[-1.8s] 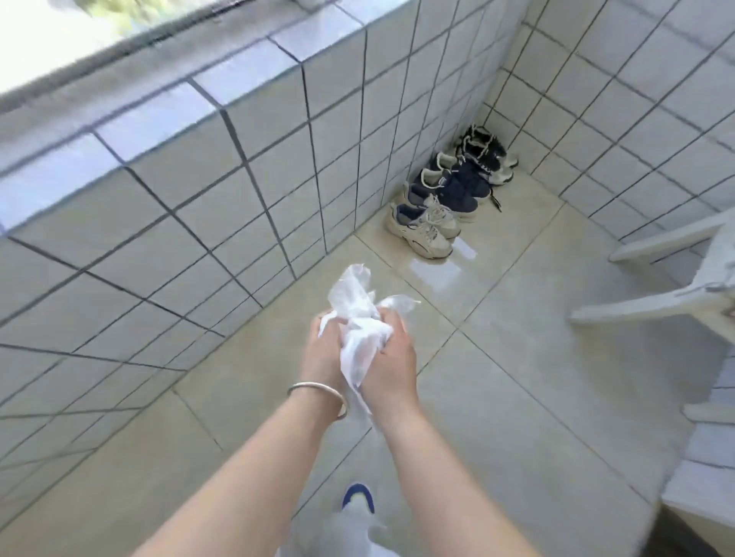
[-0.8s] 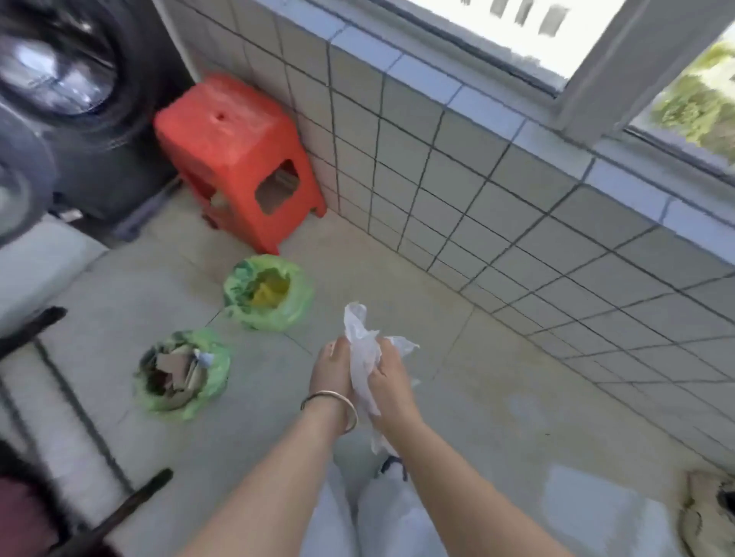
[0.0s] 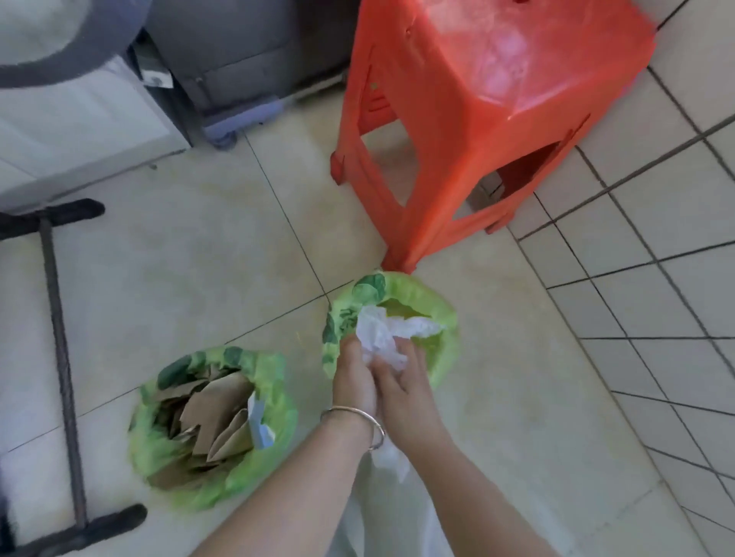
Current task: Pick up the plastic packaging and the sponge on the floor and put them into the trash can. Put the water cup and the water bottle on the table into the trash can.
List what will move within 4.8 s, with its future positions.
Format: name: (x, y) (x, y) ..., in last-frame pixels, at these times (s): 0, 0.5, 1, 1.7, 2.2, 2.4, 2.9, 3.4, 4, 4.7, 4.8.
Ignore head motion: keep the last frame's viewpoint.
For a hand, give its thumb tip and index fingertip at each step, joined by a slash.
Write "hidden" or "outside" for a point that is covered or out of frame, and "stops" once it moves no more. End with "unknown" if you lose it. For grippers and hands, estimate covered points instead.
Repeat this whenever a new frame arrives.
crumpled white plastic packaging: (384, 336) (380, 312) (388, 319) (374, 357) stops
left hand: (368, 339)/(391, 358) (371, 315)/(379, 316) (379, 313)/(375, 313) unknown
right hand: (370, 355)/(366, 332) (379, 318)/(382, 308) (392, 325)/(405, 305) unknown

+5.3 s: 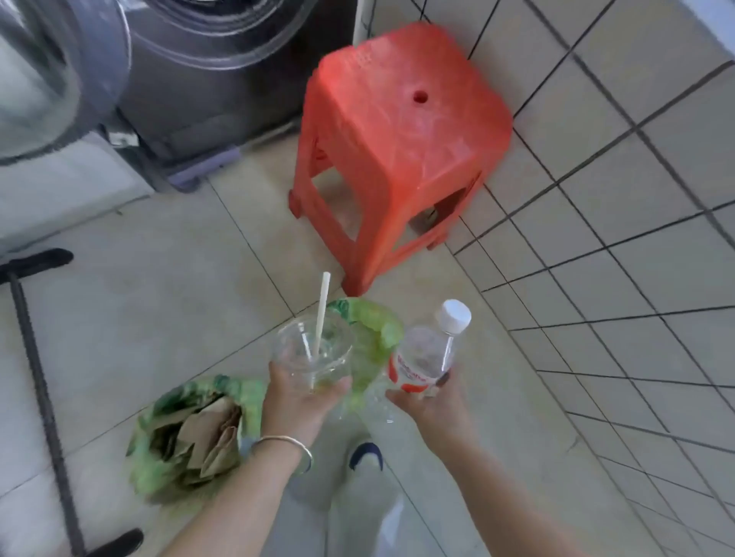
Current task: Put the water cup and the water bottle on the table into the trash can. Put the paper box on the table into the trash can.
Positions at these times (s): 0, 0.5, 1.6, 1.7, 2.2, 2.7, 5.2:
clear plastic cup with straw: (314, 358) (336, 341) hidden hidden hidden hidden (326, 351)
clear water bottle with red and white label: (418, 362) (372, 341) hidden hidden hidden hidden (334, 361)
left hand: (359, 381)/(305, 335) (353, 361)/(324, 336) outside unknown
right hand: (388, 396)/(423, 364) (362, 360)/(378, 349) outside unknown

